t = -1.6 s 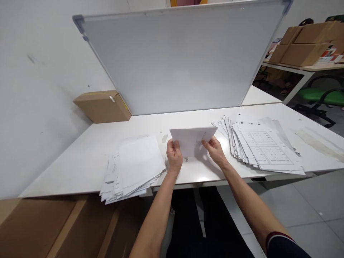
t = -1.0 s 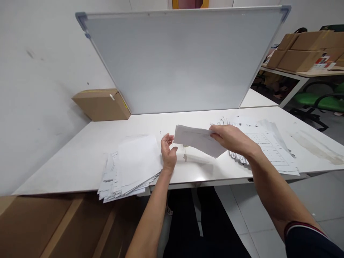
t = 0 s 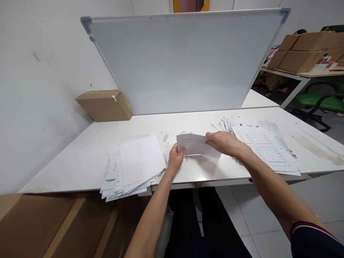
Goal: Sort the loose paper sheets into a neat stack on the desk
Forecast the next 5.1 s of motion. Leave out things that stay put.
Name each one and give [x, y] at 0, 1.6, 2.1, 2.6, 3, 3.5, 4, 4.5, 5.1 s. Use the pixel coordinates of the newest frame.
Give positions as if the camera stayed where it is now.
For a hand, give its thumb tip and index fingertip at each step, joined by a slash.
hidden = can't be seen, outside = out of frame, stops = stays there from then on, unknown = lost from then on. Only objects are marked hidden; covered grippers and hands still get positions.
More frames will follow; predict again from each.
white paper sheets: [197, 145] [209, 156] [178, 158] [142, 160] stops
white printed paper sheets: [266, 150] [266, 150] [266, 150] [266, 150] [266, 150] [246, 140] [200, 149] [198, 145] [190, 146]
right hand: [208, 141]/[211, 144] [217, 153]/[217, 156] unknown

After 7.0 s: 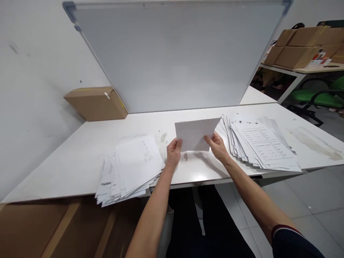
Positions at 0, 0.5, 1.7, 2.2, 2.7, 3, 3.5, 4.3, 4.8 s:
white printed paper sheets: [196, 134] [204, 131] [210, 158] [177, 159] [141, 160] stops
white printed paper sheets: [267, 145] [267, 145] [267, 145] [267, 145] [267, 145] [267, 145] [257, 140] [206, 145] [210, 143]
left hand: [182, 141]/[184, 139] [179, 139]/[184, 138] [180, 149]/[187, 139] unknown
right hand: [206, 137]/[203, 132] [215, 132]/[213, 131] [215, 150]/[216, 151] unknown

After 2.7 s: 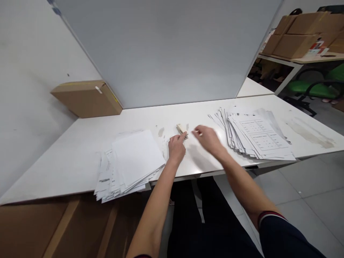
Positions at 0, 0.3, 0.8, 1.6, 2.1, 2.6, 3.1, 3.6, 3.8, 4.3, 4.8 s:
white printed paper sheets: [261, 136] [261, 136] [254, 130] [202, 138] [203, 136] [198, 138] [197, 137] [201, 129] [203, 128] [205, 142] [210, 156]
left hand: [181, 143]/[185, 133] [180, 143]/[185, 133] [181, 141]/[185, 132] [187, 136]/[188, 137] [184, 135]/[185, 137] [183, 134]/[185, 134] [184, 135]/[185, 133] [187, 137]/[186, 140] [184, 136]/[181, 133] [190, 147]/[191, 146] [178, 136]/[181, 130]

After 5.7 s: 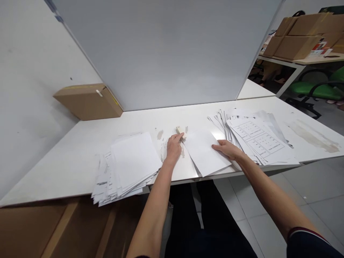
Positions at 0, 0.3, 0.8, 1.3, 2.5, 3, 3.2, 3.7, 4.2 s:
white printed paper sheets: [206, 152] [206, 152] [174, 155] [135, 159] stops
white printed paper sheets: [259, 139] [259, 139] [259, 139] [259, 139] [198, 143] [197, 145] [197, 146] [196, 147] [201, 144]

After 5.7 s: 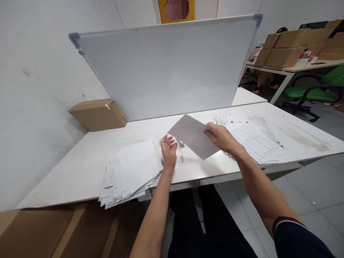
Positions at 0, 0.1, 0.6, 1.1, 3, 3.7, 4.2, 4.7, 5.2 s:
white printed paper sheets: [195, 136] [193, 140] [194, 148] [206, 163] [139, 164] stops
white paper sheets with printed tables: [255, 142] [255, 142] [255, 142] [255, 142] [255, 142] [249, 137] [249, 139] [210, 136] [195, 146]
small cream stapler: [181, 143] [181, 143] [181, 143] [179, 141] [178, 139] [180, 139] [179, 139] [177, 137] [177, 137]
left hand: [177, 143]/[170, 136] [179, 150]/[172, 139] [183, 152]/[183, 150] [176, 145]/[179, 137] [178, 149]/[183, 140] [177, 150]/[183, 140] [177, 149]/[183, 140] [186, 147]/[187, 138] unknown
right hand: [206, 133]/[206, 135] [207, 136]/[205, 139] [201, 143]/[203, 145] [209, 154]/[211, 157] [188, 140]/[188, 142] [240, 136]/[239, 139] [237, 140]/[236, 143] [228, 126]/[228, 131] [207, 139]/[212, 146]

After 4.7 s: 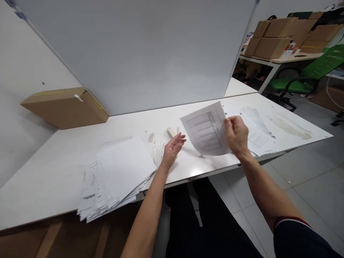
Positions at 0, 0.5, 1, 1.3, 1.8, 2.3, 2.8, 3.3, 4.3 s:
white paper sheets with printed tables: [207, 130] [191, 143] [189, 144] [186, 144] [187, 145] [185, 133] [183, 138] [191, 141] [188, 146]
right hand: [228, 120]/[227, 124] [203, 134]/[209, 141] [220, 127]/[224, 134] [248, 113]/[247, 118] [193, 133]/[201, 137] [199, 133]/[198, 133] [195, 136]/[192, 135] [202, 134]/[202, 136] [195, 142]/[198, 141]

